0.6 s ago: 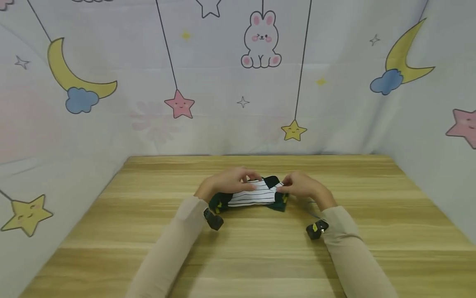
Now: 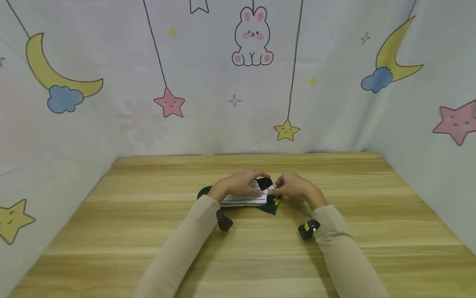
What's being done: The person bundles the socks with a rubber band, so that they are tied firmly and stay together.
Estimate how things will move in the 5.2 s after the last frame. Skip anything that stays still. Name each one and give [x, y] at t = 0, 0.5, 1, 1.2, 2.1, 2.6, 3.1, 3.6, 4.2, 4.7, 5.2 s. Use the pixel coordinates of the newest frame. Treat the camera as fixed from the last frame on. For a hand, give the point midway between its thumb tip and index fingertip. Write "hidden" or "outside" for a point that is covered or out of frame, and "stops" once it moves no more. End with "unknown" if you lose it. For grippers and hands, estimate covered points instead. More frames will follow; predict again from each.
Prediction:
stack of striped and dark green socks: [244, 198] [244, 200] [248, 203] [249, 202] [249, 203] [248, 201] [244, 200] [243, 198] [241, 196] [242, 190] [243, 183]
thin blue rubber band: [306, 207] [306, 207] [306, 207] [306, 207] [306, 207] [306, 207] [306, 207] [306, 207] [308, 210] [289, 188] [294, 169]
left hand: [262, 184] [264, 187] [261, 188] [261, 188] [263, 187] [266, 179] [262, 177] [259, 172] [257, 168] [256, 162] [255, 154]
right hand: [268, 193] [265, 191] [263, 187] [264, 185] [265, 186] [270, 183] [286, 187] [295, 199] [295, 200] [287, 180] [282, 160]

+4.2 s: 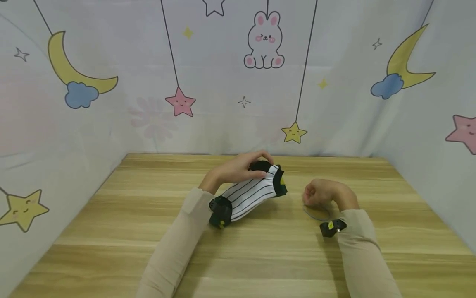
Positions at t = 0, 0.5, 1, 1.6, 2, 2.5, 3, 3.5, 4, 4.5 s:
stack of striped and dark green socks: [249, 195] [250, 190] [252, 183] [252, 178] [253, 175] [254, 167] [255, 168] [257, 174] stops
thin blue rubber band: [316, 212] [297, 190] [303, 171] [292, 164] [291, 160] [286, 150] [281, 151] [279, 152] [275, 155] [272, 156]
left hand: [266, 168] [265, 163] [264, 154] [260, 148] [258, 145] [255, 139] [257, 140] [263, 147] [265, 153] [265, 154]
right hand: [302, 202] [294, 182] [290, 162] [284, 156] [284, 156] [275, 150] [270, 148] [267, 149] [264, 153] [261, 156]

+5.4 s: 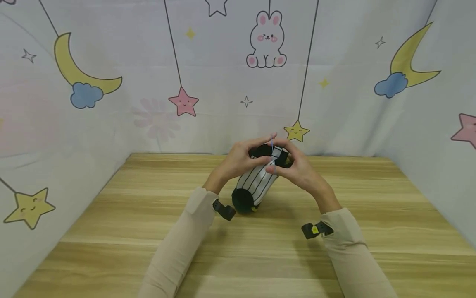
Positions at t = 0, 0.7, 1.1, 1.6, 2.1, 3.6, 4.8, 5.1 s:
stack of striped and dark green socks: [258, 176] [270, 167] [277, 156] [280, 157] [273, 164] [258, 158] [252, 151] [250, 150]
thin blue rubber band: [272, 154] [274, 141] [283, 142] [286, 144] [280, 154] [266, 150] [258, 148] [255, 146]
left hand: [269, 147] [262, 136] [264, 137] [265, 143] [264, 144] [254, 134] [241, 124] [237, 121]
right hand: [264, 155] [282, 146] [295, 137] [296, 137] [284, 144] [273, 148] [266, 157] [265, 158]

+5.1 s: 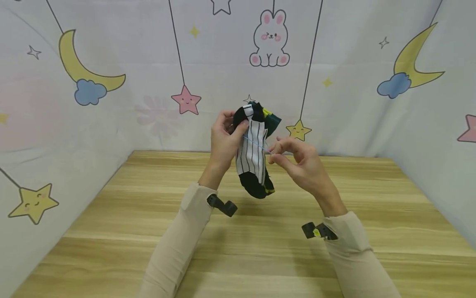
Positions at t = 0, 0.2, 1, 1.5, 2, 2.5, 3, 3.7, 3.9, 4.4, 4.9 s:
stack of striped and dark green socks: [253, 149] [250, 146] [247, 146] [247, 148] [252, 148] [259, 140] [257, 148] [259, 162] [258, 165] [254, 171] [250, 177]
thin blue rubber band: [258, 145] [258, 147] [263, 153] [269, 168] [280, 154] [283, 133] [281, 140] [290, 148] [291, 149] [291, 159] [277, 155]
left hand: [240, 120] [235, 118] [235, 117] [234, 117] [238, 119] [237, 118] [240, 119] [257, 130] [262, 133] [268, 141] [269, 141]
right hand: [268, 157] [268, 159] [271, 162] [274, 190] [319, 161] [319, 123] [307, 124] [295, 127] [294, 128] [284, 131] [262, 143]

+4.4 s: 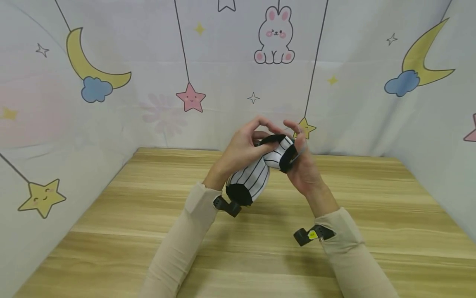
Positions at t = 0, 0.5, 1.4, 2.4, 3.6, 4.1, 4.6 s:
stack of striped and dark green socks: [257, 169] [254, 175] [254, 174] [264, 174] [270, 174] [271, 172] [278, 165]
thin blue rubber band: [295, 157] [281, 153] [275, 159] [273, 158] [276, 157] [280, 155] [290, 149]
left hand: [272, 139] [273, 140] [266, 152] [266, 148] [260, 150] [260, 153] [257, 162]
right hand: [288, 129] [266, 141] [268, 153] [282, 143] [286, 142] [289, 139] [300, 130]

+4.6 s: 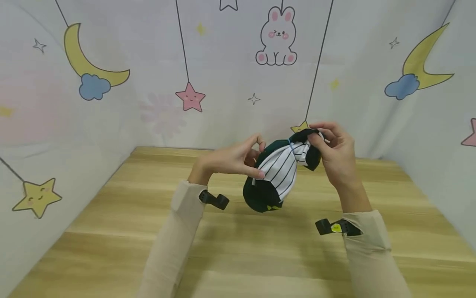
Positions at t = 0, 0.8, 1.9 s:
stack of striped and dark green socks: [280, 167] [259, 166] [260, 190]
thin blue rubber band: [292, 151] [280, 161] [275, 189]
left hand: [259, 163] [246, 157] [247, 186]
right hand: [303, 133] [288, 155] [283, 186]

